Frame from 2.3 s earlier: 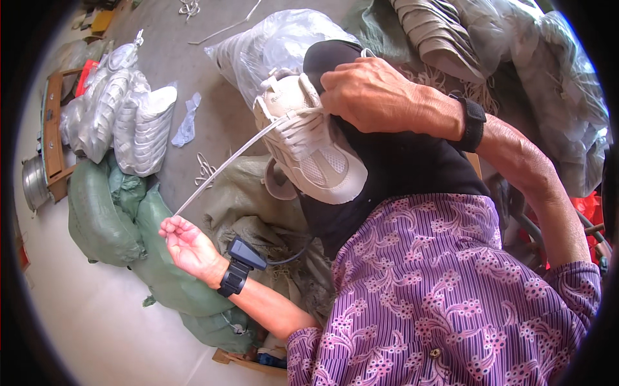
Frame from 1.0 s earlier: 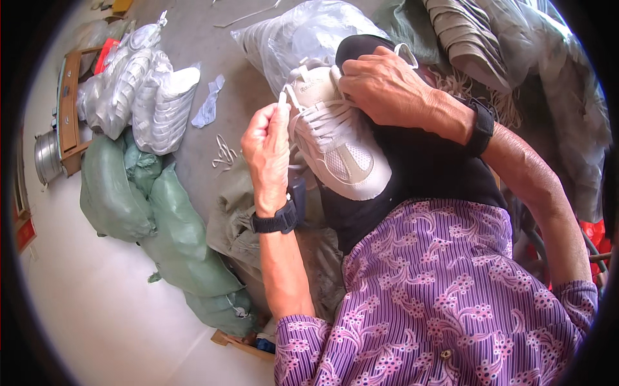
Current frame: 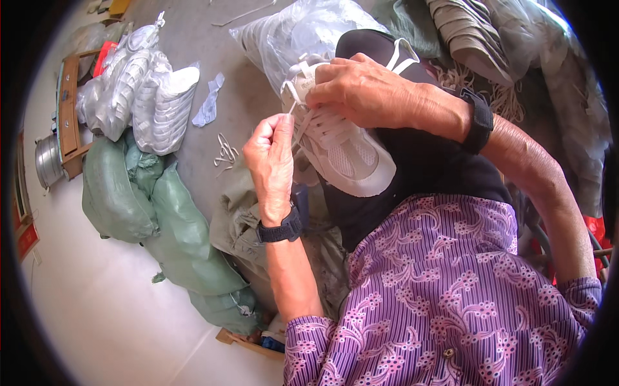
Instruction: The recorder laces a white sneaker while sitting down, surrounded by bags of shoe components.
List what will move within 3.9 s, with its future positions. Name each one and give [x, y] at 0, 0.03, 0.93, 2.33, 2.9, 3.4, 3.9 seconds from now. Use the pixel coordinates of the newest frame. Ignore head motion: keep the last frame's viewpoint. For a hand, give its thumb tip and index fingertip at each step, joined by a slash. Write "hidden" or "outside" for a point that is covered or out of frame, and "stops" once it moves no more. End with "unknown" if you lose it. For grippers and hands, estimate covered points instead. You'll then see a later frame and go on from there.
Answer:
white shoelace: [308, 114] [308, 114] [314, 115] [310, 112] [324, 99] [344, 90] [342, 101]
left hand: [286, 117]/[291, 120] [287, 118]/[292, 121] [295, 108]/[295, 115] [254, 131]/[264, 123] [228, 134]/[240, 113] [303, 95]/[311, 97] [342, 82]/[346, 88]
right hand: [330, 107]/[318, 102] [330, 107]/[318, 102] [330, 103]/[314, 97] [324, 74]/[322, 68] [369, 39]/[371, 35] [378, 52]/[379, 48] [354, 87]/[350, 84]

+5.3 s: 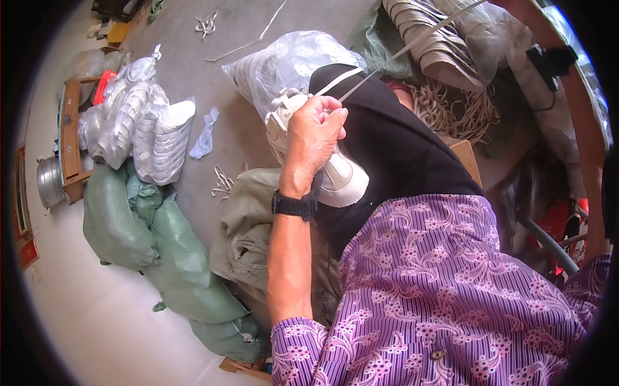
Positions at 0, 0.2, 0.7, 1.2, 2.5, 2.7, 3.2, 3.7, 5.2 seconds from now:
white sneaker: [319, 150] [345, 132] [343, 138] [342, 137] [339, 134] [337, 136] [337, 136] [337, 136] [341, 132]
white shoelace: [346, 95] [359, 89] [343, 109] [340, 96] [320, 112] [318, 115] [321, 119] [323, 118] [321, 111]
left hand: [388, 98]/[385, 97] [332, 78]/[334, 82] [355, 83]/[355, 83] [322, 86]/[321, 90] [190, 197]/[190, 189] [187, 194]/[191, 187] [261, 124]/[269, 122] [292, 116]/[299, 122] [261, 115]/[274, 114]

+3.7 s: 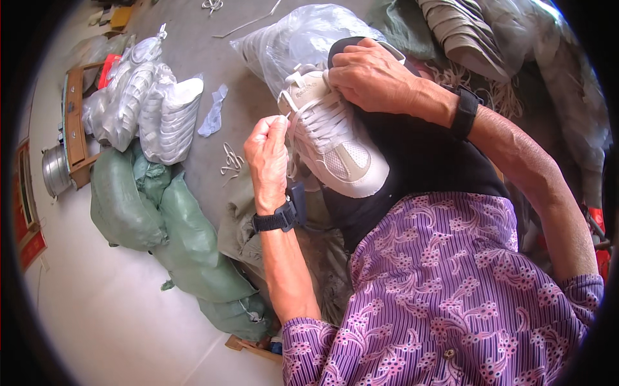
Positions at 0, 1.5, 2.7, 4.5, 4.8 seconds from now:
white shoelace: [314, 116] [311, 109] [322, 101] [326, 110] [325, 108]
left hand: [280, 117]/[288, 124] [245, 121]/[259, 117] [272, 119]/[267, 114] [328, 90]/[332, 94] [329, 94]/[329, 96]
right hand: [344, 87]/[344, 85] [329, 60]/[328, 58] [371, 49]/[374, 41] [340, 87]/[341, 85] [344, 88]/[343, 86]

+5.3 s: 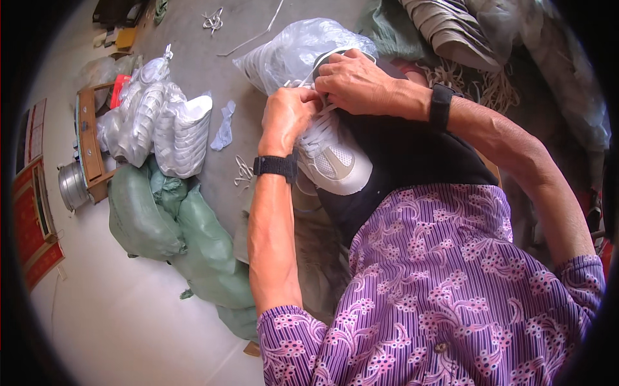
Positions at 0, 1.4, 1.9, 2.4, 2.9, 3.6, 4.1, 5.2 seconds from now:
white shoelace: [319, 121] [321, 124] [316, 120] [302, 121] [295, 114] [294, 113] [305, 129] [308, 133]
left hand: [316, 103]/[317, 102] [317, 102]/[317, 98] [298, 101]/[298, 101] [238, 117]/[241, 117] [161, 152]/[162, 153] [171, 149]/[172, 150] [211, 138]/[210, 137] [299, 152]/[292, 151]
right hand: [331, 100]/[325, 93] [333, 98]/[327, 93] [330, 104]/[331, 100] [346, 115]/[352, 103] [313, 88]/[310, 79] [318, 89]/[310, 85] [341, 106]/[336, 98] [344, 111]/[340, 105]

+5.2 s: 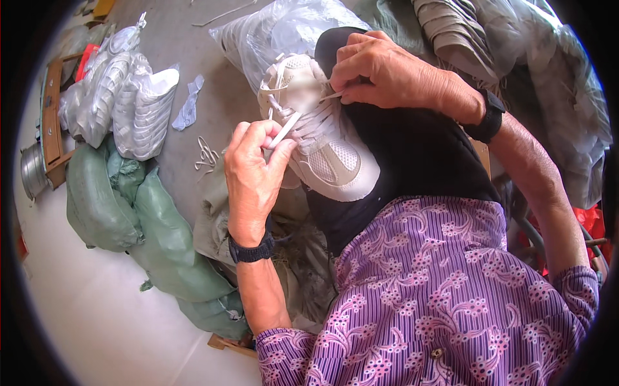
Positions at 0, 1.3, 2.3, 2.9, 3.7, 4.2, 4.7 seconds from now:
white shoelace: [302, 116] [299, 107] [298, 104] [296, 105] [301, 109] [306, 113] [312, 115]
left hand: [287, 137]/[279, 135] [251, 112]/[241, 109] [232, 110]/[248, 121] [245, 116]/[255, 124] [257, 76]/[259, 75] [265, 75]/[268, 71] [290, 69]/[281, 74]
right hand: [348, 97]/[343, 88] [336, 76]/[334, 69] [330, 67]/[338, 63] [344, 73]/[354, 69] [292, 51]/[277, 50] [289, 81]/[272, 81] [311, 95]/[298, 85]

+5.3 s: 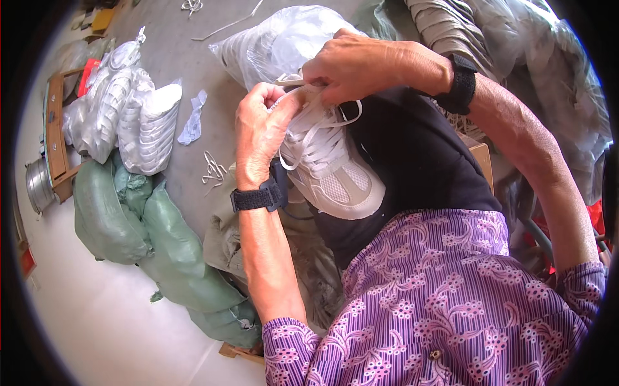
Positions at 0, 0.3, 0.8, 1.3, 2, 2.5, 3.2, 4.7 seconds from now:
white shoelace: [314, 128] [315, 126] [328, 127] [328, 124] [309, 122] [303, 120] [298, 127] [301, 133]
left hand: [298, 95]/[286, 102] [293, 99]/[282, 108] [307, 94]/[298, 84] [333, 103]/[312, 94] [240, 114]/[247, 104] [215, 154]/[225, 139] [185, 189]/[189, 174] [261, 132]/[264, 136]
right hand: [333, 96]/[327, 87] [342, 94]/[330, 88] [321, 95]/[309, 85] [311, 64]/[308, 79] [408, 49]/[406, 45] [403, 9]/[395, 8] [328, 91]/[327, 87] [323, 96]/[327, 94]

